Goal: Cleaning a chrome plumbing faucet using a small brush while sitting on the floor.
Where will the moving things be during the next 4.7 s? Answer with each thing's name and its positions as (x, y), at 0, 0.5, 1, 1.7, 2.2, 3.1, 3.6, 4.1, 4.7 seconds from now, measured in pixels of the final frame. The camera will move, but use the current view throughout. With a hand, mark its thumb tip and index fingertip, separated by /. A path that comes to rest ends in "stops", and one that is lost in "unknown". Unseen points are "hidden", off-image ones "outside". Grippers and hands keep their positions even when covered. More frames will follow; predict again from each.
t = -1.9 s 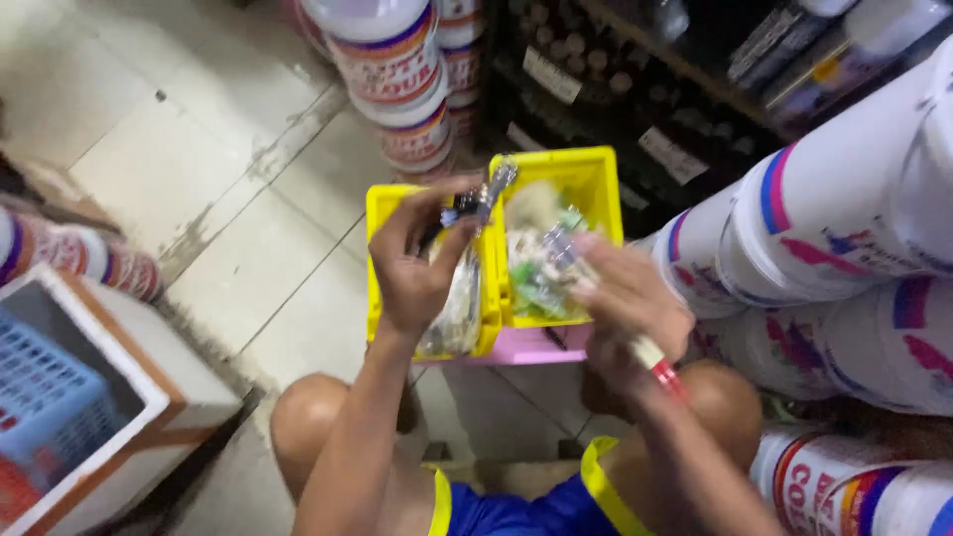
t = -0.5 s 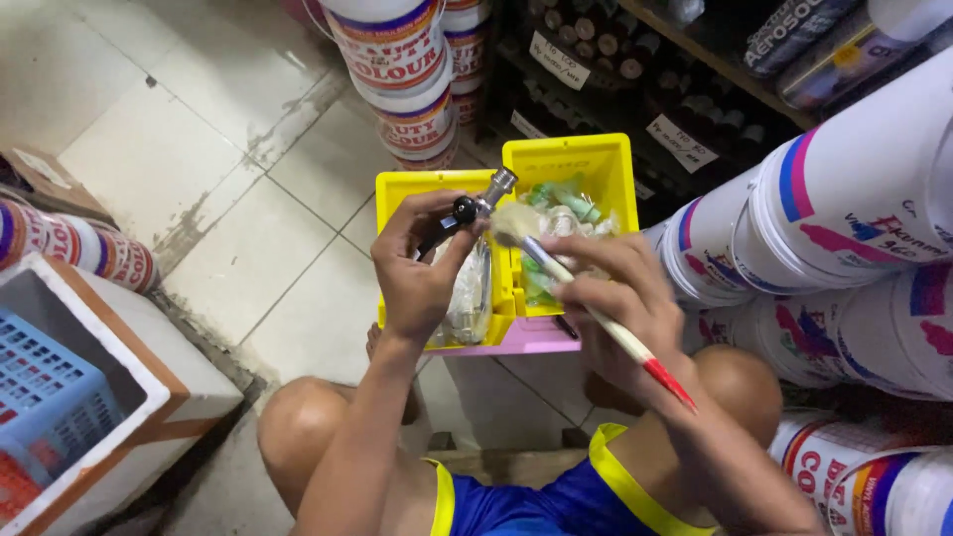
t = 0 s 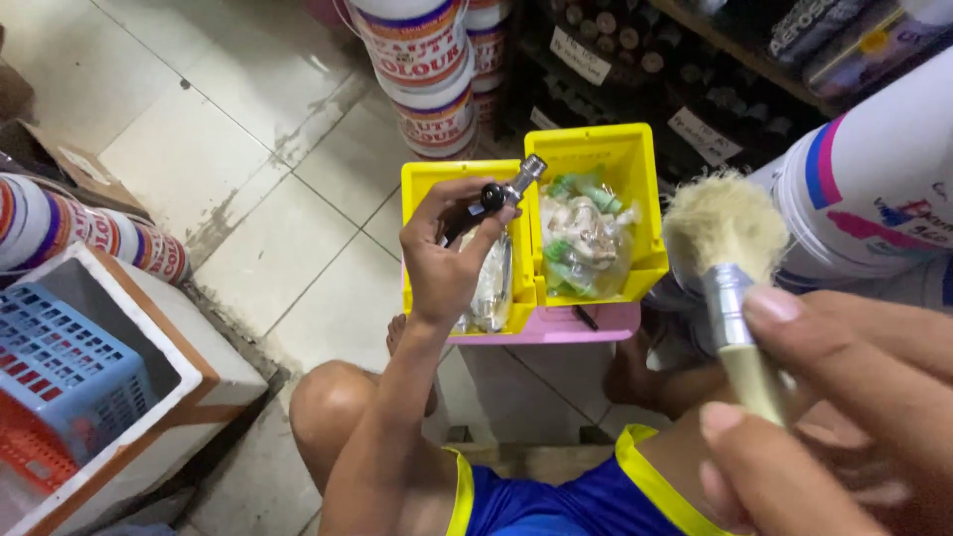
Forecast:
chrome faucet with black handle: (500, 195) (515, 202) (490, 196) (491, 189) (493, 189) (471, 183) (474, 190) (476, 187) (481, 187)
small paintbrush with red-tipped cream handle: (756, 390) (715, 390) (582, 238) (596, 241) (575, 250) (561, 237) (573, 220) stops
left hand: (510, 220)/(488, 188) (523, 226)/(502, 192) (500, 211)/(482, 181) (500, 206)/(482, 175) (502, 207)/(487, 176) (486, 204)/(464, 171) (489, 206)/(466, 176) (484, 203)/(466, 177) (492, 204)/(471, 178)
right hand: (710, 458)/(730, 440) (661, 443)/(678, 435) (572, 240)/(557, 237) (585, 246)/(575, 242) (561, 245)/(549, 245) (560, 240)/(542, 218) (570, 223)/(557, 208) stops

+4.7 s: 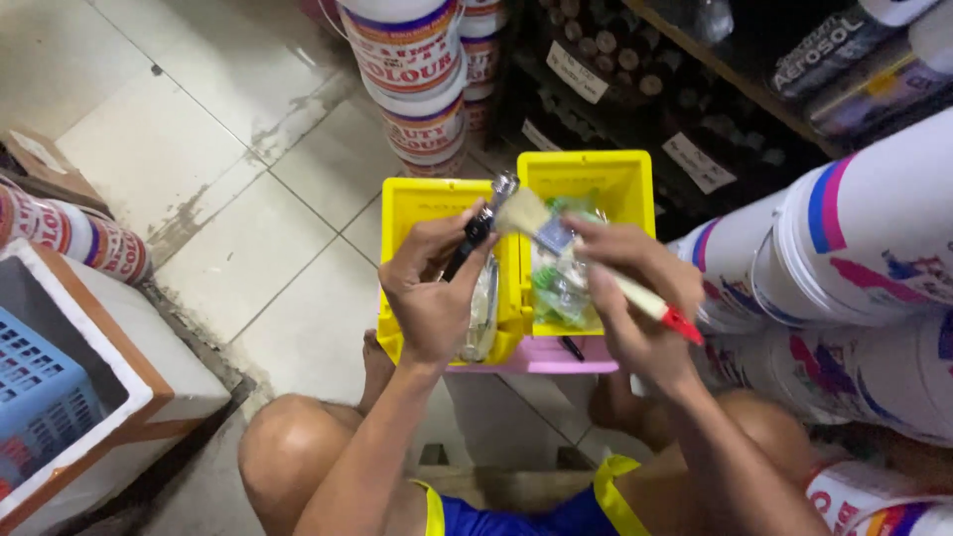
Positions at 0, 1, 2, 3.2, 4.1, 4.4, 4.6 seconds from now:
chrome faucet with black handle: (484, 220) (488, 225) (494, 252) (497, 264) (490, 252) (470, 231) (473, 233)
small paintbrush with red-tipped cream handle: (593, 262) (592, 275) (600, 290) (587, 253) (593, 280) (566, 286) (580, 281)
left hand: (495, 238)/(473, 211) (496, 249)/(468, 203) (514, 271)/(514, 234) (480, 275)/(517, 210) (491, 251)/(512, 259) (462, 236)/(489, 235) (463, 239)/(484, 241)
right hand: (588, 266)/(573, 253) (592, 276)/(576, 262) (591, 287)/(577, 273) (593, 250)/(590, 236) (572, 282)/(538, 272) (573, 308)/(523, 298) (593, 293)/(538, 285)

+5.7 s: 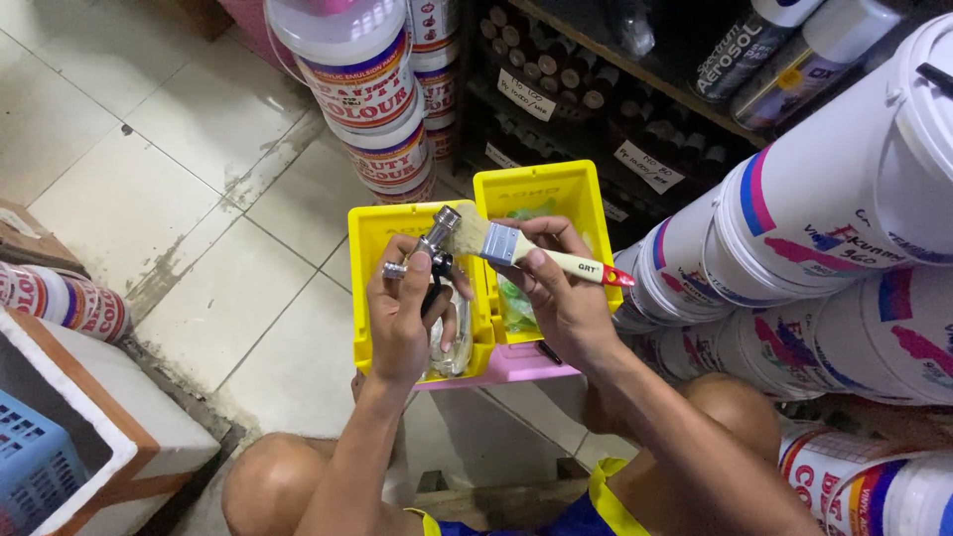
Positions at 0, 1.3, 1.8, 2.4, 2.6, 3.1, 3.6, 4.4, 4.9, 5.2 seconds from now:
chrome faucet with black handle: (426, 249) (475, 277) (460, 267) (453, 252) (459, 256) (464, 273) (489, 295) (448, 257) stops
small paintbrush with red-tipped cream handle: (536, 256) (550, 295) (554, 293) (523, 316) (528, 317) (555, 243) (574, 255) (527, 304) stops
left hand: (414, 254)/(436, 257) (474, 276)/(482, 262) (465, 269)/(485, 253) (442, 257)/(471, 240) (438, 269)/(470, 246) (446, 271)/(465, 281) (493, 294)/(504, 289) (441, 258)/(457, 250) stops
right hand: (533, 250)/(527, 226) (518, 285)/(511, 291) (535, 292)/(521, 292) (479, 293)/(456, 252) (498, 334)/(461, 279) (543, 251)/(544, 224) (546, 275)/(540, 277) (502, 328)/(488, 298) (503, 303)/(485, 296) (500, 326)/(474, 278)

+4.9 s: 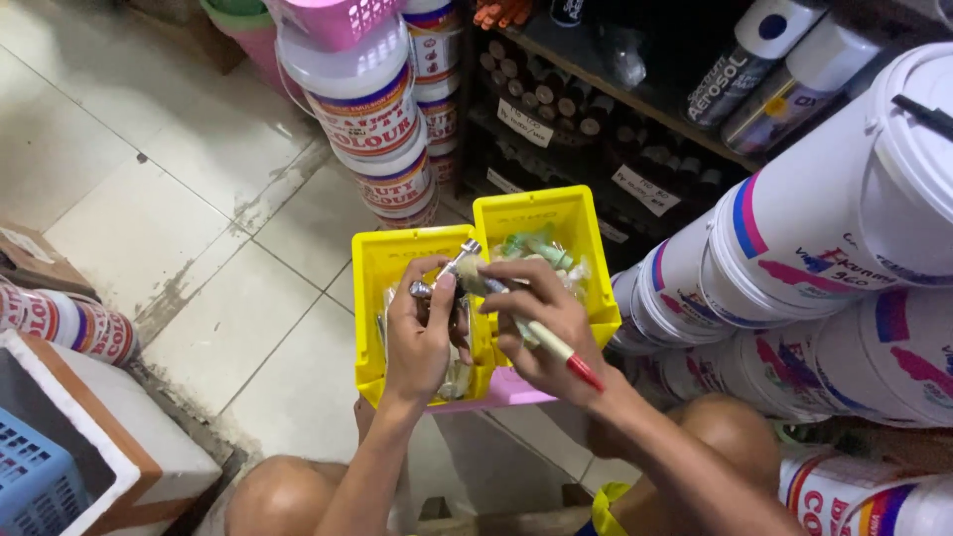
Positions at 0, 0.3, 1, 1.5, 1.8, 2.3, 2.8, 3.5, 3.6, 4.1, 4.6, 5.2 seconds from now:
chrome faucet with black handle: (445, 271) (446, 274) (444, 270) (457, 273) (468, 275) (456, 267) (462, 264) (465, 269) (467, 270) (471, 272) (472, 278) (472, 261)
small paintbrush with red-tipped cream handle: (524, 320) (521, 323) (539, 300) (572, 267) (573, 264) (544, 288) (544, 297) (526, 316) (512, 328) (530, 304) (536, 300) (538, 310)
left hand: (442, 277)/(458, 269) (441, 279)/(460, 265) (443, 278)/(461, 260) (462, 284)/(471, 262) (480, 297)/(477, 245) (482, 298)/(456, 242) (481, 306)/(459, 244) (465, 315)/(457, 247) (461, 320)/(464, 248) (462, 310)/(463, 251) (464, 309)/(466, 248) (476, 300)/(464, 243)
right hand: (498, 319)/(482, 313) (495, 341)/(471, 296) (510, 317)/(480, 270) (537, 261)/(521, 236) (545, 259)/(537, 233) (519, 283)/(506, 265) (515, 294)/(495, 278) (490, 312)/(472, 303) (483, 336)/(461, 309) (497, 301)/(481, 285) (507, 315)/(486, 275) (509, 311)/(483, 282)

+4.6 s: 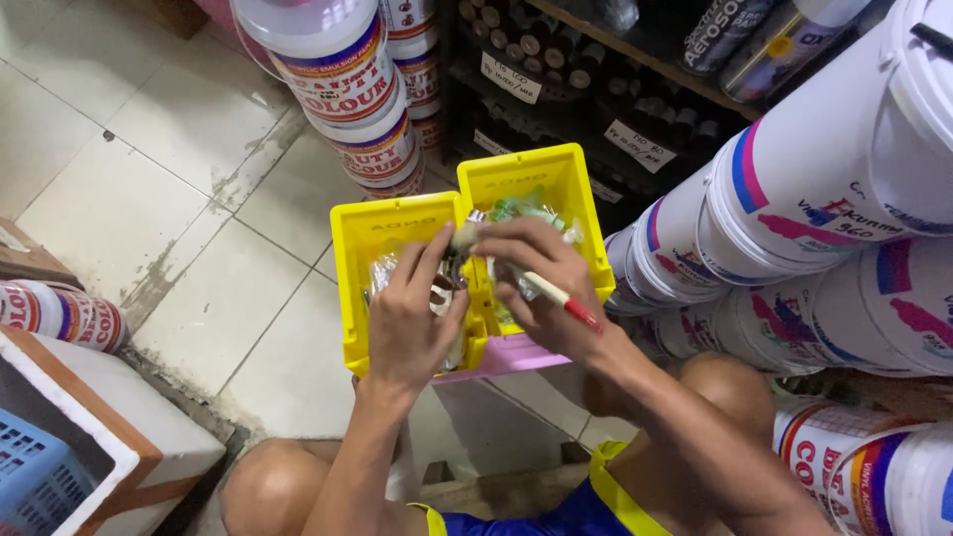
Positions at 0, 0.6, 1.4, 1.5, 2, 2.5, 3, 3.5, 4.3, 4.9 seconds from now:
chrome faucet with black handle: (459, 253) (457, 235) (427, 247) (431, 245) (445, 244) (443, 242) (415, 232) (411, 228) (391, 228) (421, 235)
small paintbrush with red-tipped cream handle: (526, 274) (527, 284) (518, 272) (522, 264) (519, 273) (538, 264) (508, 275) (502, 280) (503, 272) (526, 279)
left hand: (453, 286)/(450, 222) (463, 277)/(447, 217) (422, 253)/(425, 253) (432, 256)/(431, 256) (433, 255)/(436, 253) (439, 249)/(437, 242) (398, 238)/(408, 226) (383, 252)/(397, 234) (363, 248)/(375, 229) (406, 244)/(419, 227)
right hand: (495, 291)/(473, 249) (495, 288)/(468, 257) (491, 273)/(472, 265) (495, 264)/(477, 253) (483, 269)/(463, 263) (505, 259)/(481, 259) (481, 271)/(463, 256) (474, 275)/(467, 249) (470, 288)/(452, 271) (489, 267)/(472, 254)

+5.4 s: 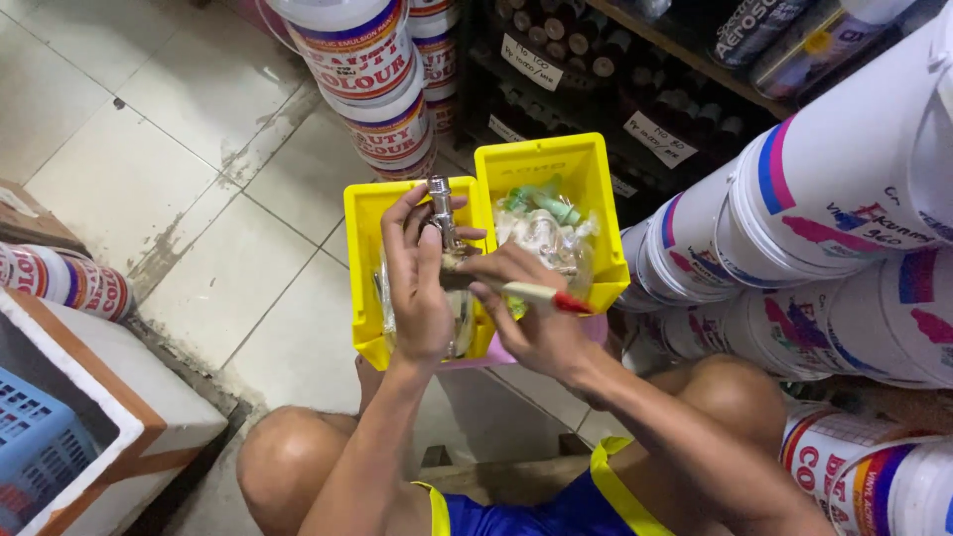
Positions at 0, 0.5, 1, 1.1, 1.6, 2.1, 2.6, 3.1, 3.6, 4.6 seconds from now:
chrome faucet with black handle: (442, 219) (475, 227) (446, 227) (437, 224) (466, 226) (456, 222) (446, 221) (434, 218) (428, 219) (437, 221)
small paintbrush with red-tipped cream handle: (506, 286) (565, 258) (521, 281) (505, 291) (564, 247) (553, 247) (562, 244) (515, 285) (517, 292) (513, 298)
left hand: (426, 225)/(424, 189) (467, 248)/(473, 190) (437, 240)/(430, 189) (431, 237)/(422, 187) (454, 244)/(454, 190) (444, 235)/(442, 183) (441, 236)/(434, 186) (434, 232)/(420, 184) (426, 229)/(411, 179) (429, 229)/(424, 181)
right hand: (472, 282)/(456, 266) (530, 246)/(510, 230) (487, 268)/(471, 254) (472, 285)/(455, 276) (532, 242)/(513, 225) (524, 241)/(506, 221) (530, 239)/(514, 223) (485, 270)/(483, 249) (488, 276)/(481, 264) (475, 298)/(461, 259)

